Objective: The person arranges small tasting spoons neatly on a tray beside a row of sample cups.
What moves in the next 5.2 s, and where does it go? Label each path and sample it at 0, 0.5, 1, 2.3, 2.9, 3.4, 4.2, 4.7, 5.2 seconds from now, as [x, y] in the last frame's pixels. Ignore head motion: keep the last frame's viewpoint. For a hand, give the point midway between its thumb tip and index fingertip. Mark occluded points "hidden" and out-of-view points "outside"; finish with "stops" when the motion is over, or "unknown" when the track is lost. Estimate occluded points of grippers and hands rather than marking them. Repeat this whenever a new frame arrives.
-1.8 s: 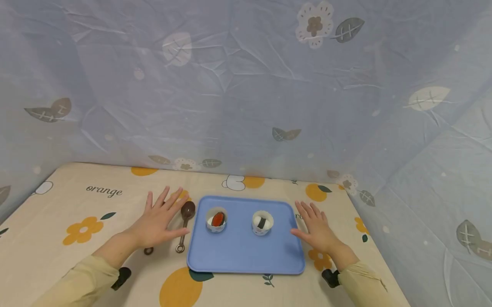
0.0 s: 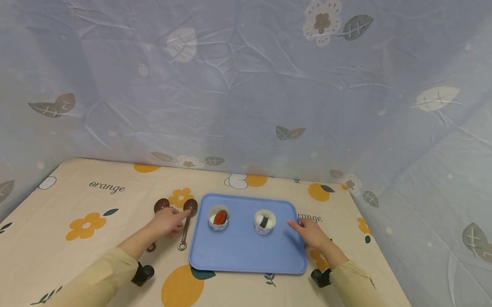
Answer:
brown tasting spoon: [187, 223] [188, 223] [188, 223] [194, 210] [206, 208] [221, 210] [240, 217] [243, 221] [244, 225]
left hand: [181, 216] [183, 221] [183, 221] [190, 208] [201, 207] [216, 210] [233, 216] [235, 220] [236, 224]
right hand: [284, 218] [285, 221] [277, 225] [275, 229] stops

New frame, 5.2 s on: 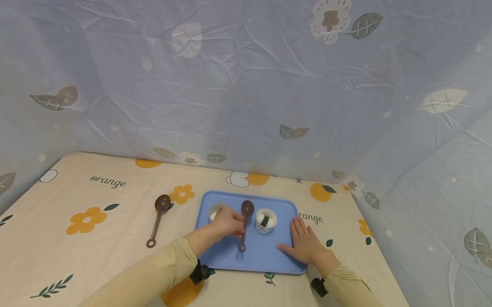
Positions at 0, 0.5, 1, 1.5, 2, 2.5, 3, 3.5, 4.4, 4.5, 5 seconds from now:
brown tasting spoon: [245, 223] [245, 229] [243, 234] stops
left hand: [237, 223] [237, 229] [235, 233] [234, 231] [230, 217] [212, 204] [189, 200] [169, 202] [153, 214] stops

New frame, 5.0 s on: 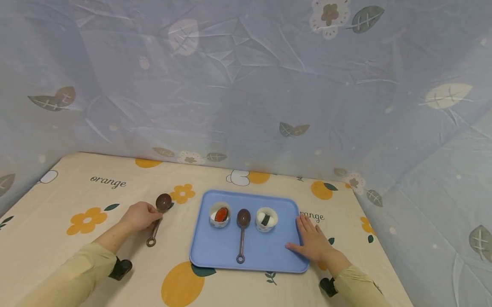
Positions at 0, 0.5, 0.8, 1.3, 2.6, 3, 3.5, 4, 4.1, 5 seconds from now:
brown tasting spoon: [158, 219] [159, 217] [161, 216] [165, 213] [187, 205] [192, 205] [210, 204] [231, 206] [237, 207] [264, 212]
left hand: [155, 216] [155, 215] [157, 213] [162, 209] [184, 202] [189, 201] [206, 201] [226, 203] [231, 205] [257, 211]

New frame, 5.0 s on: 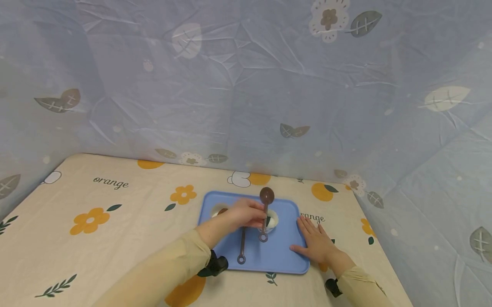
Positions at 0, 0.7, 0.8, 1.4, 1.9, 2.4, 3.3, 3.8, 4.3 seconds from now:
brown tasting spoon: [265, 212] [280, 223] [282, 226] [285, 233] [286, 236] [284, 240] stops
left hand: [258, 212] [272, 223] [274, 226] [276, 232] [277, 236] [275, 239] [273, 242] [269, 244] [255, 232]

